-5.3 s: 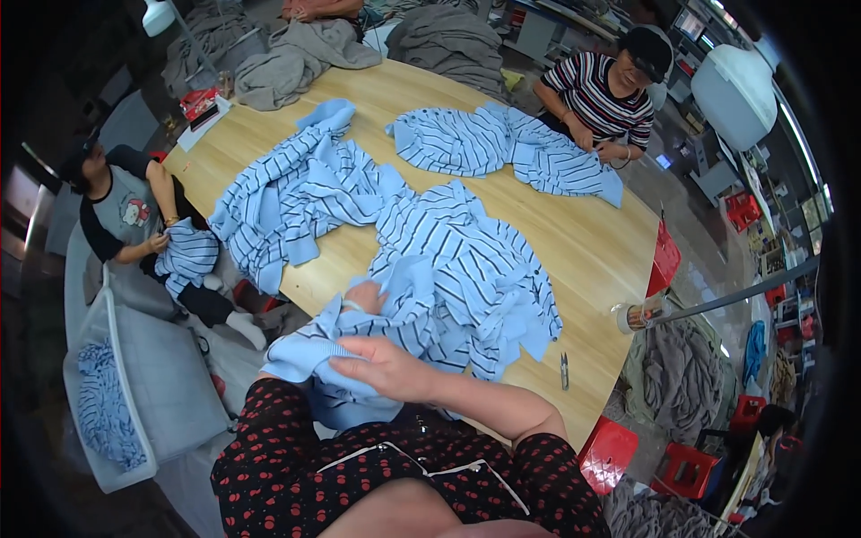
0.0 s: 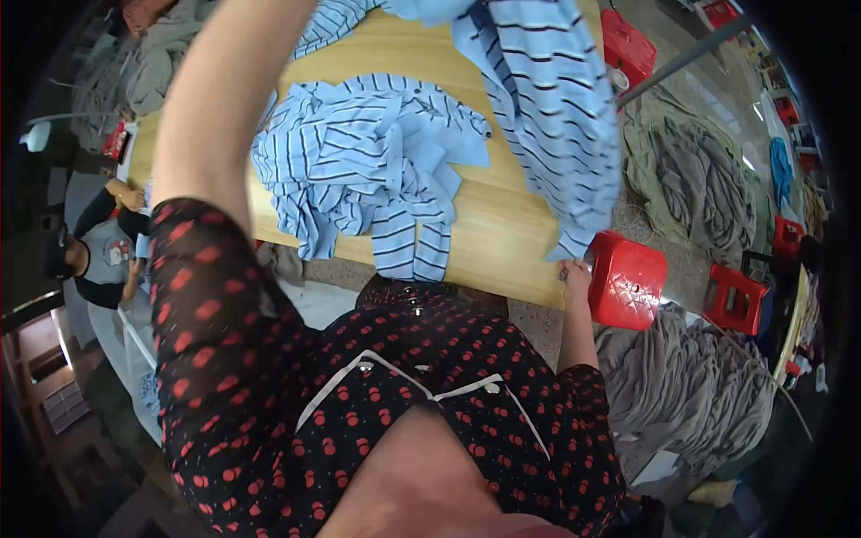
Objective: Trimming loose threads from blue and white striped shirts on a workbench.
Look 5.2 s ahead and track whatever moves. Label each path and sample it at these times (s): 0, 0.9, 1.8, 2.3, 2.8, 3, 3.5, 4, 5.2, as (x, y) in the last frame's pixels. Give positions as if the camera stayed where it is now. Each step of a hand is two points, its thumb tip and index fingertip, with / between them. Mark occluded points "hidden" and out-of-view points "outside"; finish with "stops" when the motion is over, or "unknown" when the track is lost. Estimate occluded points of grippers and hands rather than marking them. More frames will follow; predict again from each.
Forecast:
blue striped shirt: (552, 114) (317, 108) stops
blue striped shirt: (370, 148) (331, 146) (279, 184) (199, 191) (264, 172) (247, 170) (240, 178) (239, 177) (232, 169)
metal thread snips: hidden (426, 175) (367, 161) (333, 146) (354, 159) (361, 163) (345, 176) (359, 174) (363, 140)
left hand: outside (344, 123)/(345, 131) (270, 183)/(271, 183) (303, 183)/(323, 172) (311, 172)/(325, 168) (316, 169)/(327, 168) (316, 178)/(329, 178) (318, 178)/(331, 178) (305, 170)/(318, 170)
right hand: (563, 258)/(563, 258) (414, 181)/(427, 167) (361, 188)/(356, 172) (318, 181)/(303, 163) (346, 154)/(364, 137) (353, 173)/(364, 154) (338, 186)/(344, 168) (345, 185)/(349, 166) (345, 149)/(355, 129)

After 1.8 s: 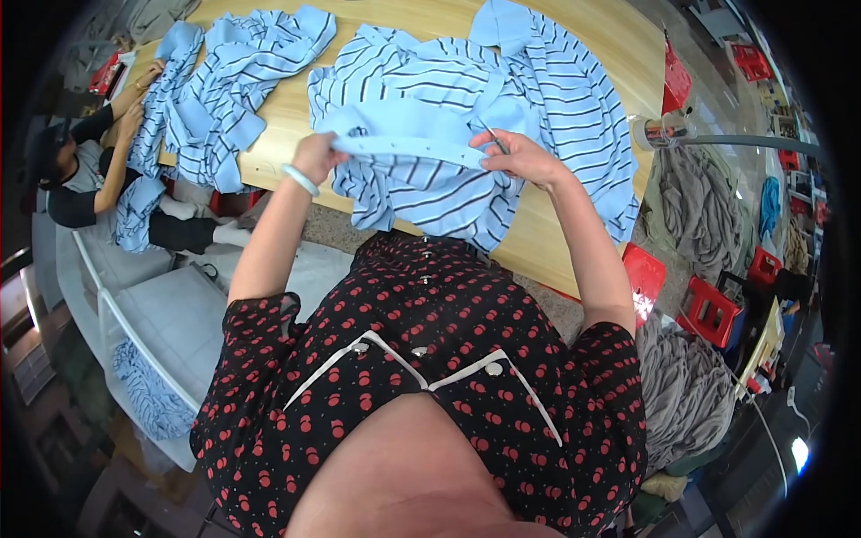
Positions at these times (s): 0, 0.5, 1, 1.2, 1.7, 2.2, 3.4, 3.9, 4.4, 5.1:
blue striped shirt: (424, 141) (430, 127) (483, 133) (476, 123) (466, 130) (469, 129) (419, 106) (438, 111) (441, 111) (447, 102)
metal thread snips: (495, 140) (539, 131) (518, 143) (512, 146) (492, 154) (506, 156) (511, 121) (481, 140) (479, 140) (518, 125)
left hand: (337, 130)/(333, 129) (451, 148)/(468, 142) (443, 135)/(453, 134) (459, 135)/(467, 137) (459, 146)/(469, 149) (461, 146)/(472, 151) (442, 131)/(452, 136) (441, 129)/(447, 135) (442, 127)/(447, 136) (436, 136)/(448, 143)
right hand: (485, 167)/(473, 147) (507, 160)/(486, 131) (491, 129)/(503, 115) (504, 154)/(512, 137) (484, 163)/(489, 144) (488, 163)/(493, 144) (489, 122)/(500, 105) (469, 150)/(474, 128) (472, 150)/(478, 132) (486, 126)/(498, 101)

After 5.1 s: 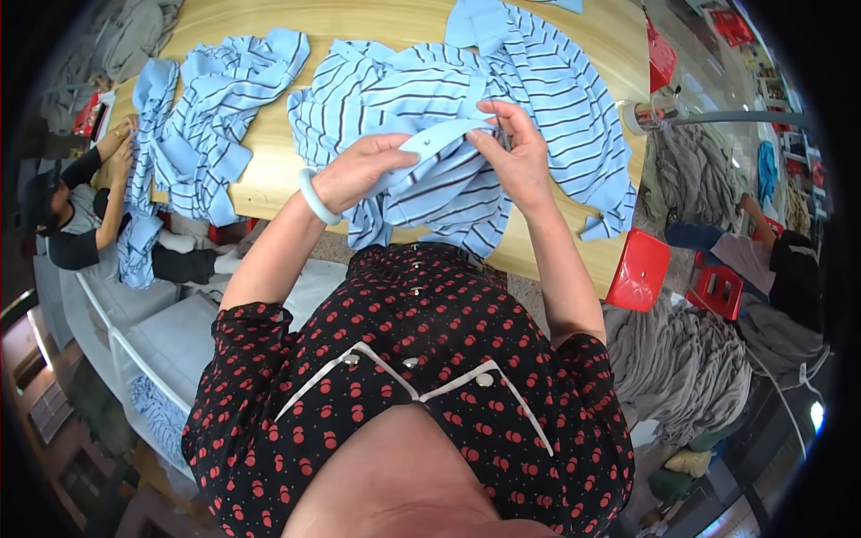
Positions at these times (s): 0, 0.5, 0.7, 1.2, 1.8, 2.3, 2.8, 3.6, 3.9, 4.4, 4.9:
metal thread snips: (503, 132) (463, 147) (459, 148) (457, 153) (508, 124) (456, 137) (460, 141) (482, 120) (443, 140) stops
left hand: (418, 155)/(432, 160) (416, 143)/(428, 145) (420, 145)/(429, 149) (420, 153)/(427, 159) (406, 141)/(421, 147) (411, 131)/(424, 132) (411, 135)/(426, 134) (403, 143)/(411, 144) stops
right hand: (469, 138)/(479, 108) (450, 158)/(459, 135) (446, 160)/(455, 139) (442, 163)/(451, 141) (477, 127)/(486, 99) (445, 149)/(453, 125) (446, 152)/(454, 133) (457, 127)/(466, 101) (437, 149)/(446, 125) (435, 156)/(439, 137) (431, 157)/(436, 132)

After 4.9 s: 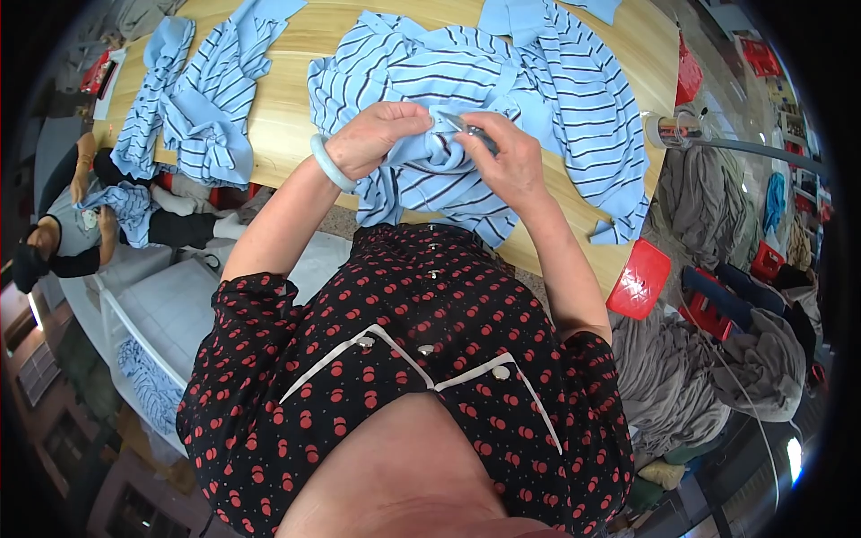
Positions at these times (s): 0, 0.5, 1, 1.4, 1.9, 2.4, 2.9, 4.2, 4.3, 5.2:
blue striped shirt: (430, 118) (419, 122) (415, 128) (408, 130) (423, 137) (412, 134) (412, 132) (441, 147) (448, 154) (422, 108)
metal thread snips: (471, 132) (461, 130) (509, 137) (457, 197) (524, 139) (470, 135) (488, 169) (586, 164) (606, 172) (546, 165)
left hand: (431, 124)/(436, 131) (354, 140)/(371, 134) (325, 139)/(330, 132) (308, 140)/(308, 134) (338, 161)/(338, 158) (325, 159)/(324, 158) (332, 144)/(327, 140) (336, 166)/(329, 163) (335, 171)/(324, 169) unknown
right hand: (459, 142)/(467, 118) (462, 149)/(446, 123) (506, 138)/(512, 125) (460, 205)/(456, 186) (514, 141)/(524, 135) (479, 146)/(477, 130) (485, 172)/(491, 166) (567, 160)/(567, 161) (591, 165)/(591, 168) outside

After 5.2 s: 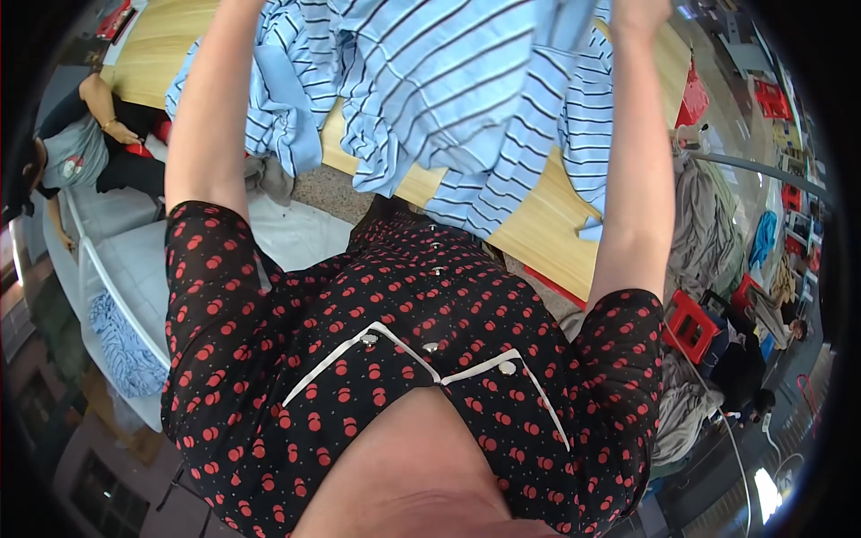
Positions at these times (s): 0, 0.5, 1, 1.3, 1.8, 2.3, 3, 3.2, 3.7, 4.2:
blue striped shirt: (430, 74) (419, 79) (423, 66) (416, 52) (404, 62) (390, 144) (357, 87) (365, 71) (389, 105) (481, 186)
metal thread snips: (543, 148) (516, 145) (506, 157) (474, 89) (385, 109) (354, 131) (268, 204) (270, 147) (446, 133) (578, 229)
right hand: outside (503, 143)/(499, 149) (493, 156)/(502, 150) (451, 103)/(476, 72) (403, 110)/(392, 102) (281, 356)/(262, 335) (252, 240)/(254, 220) (258, 180)/(261, 168) (387, 164)/(374, 144) (567, 224)/(566, 219)

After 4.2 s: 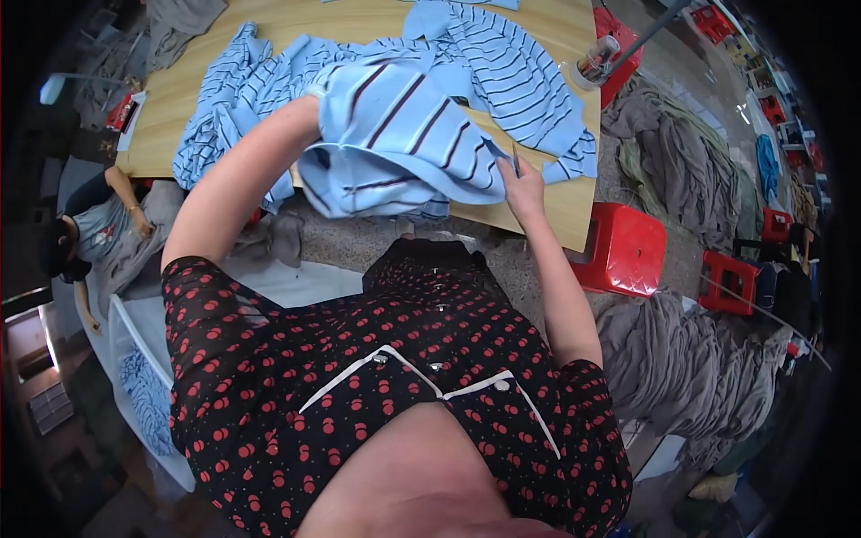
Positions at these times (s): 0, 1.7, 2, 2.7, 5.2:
blue striped shirt: (390, 141) (546, 56) (573, 39) (660, 213) (586, 95)
metal thread snips: (515, 161) hidden hidden (753, 211) hidden
right hand: (499, 159)/(502, 160) (670, 18)/(680, 16) (676, 205)/(684, 201) (725, 198)/(780, 168) (541, 186)/(565, 172)

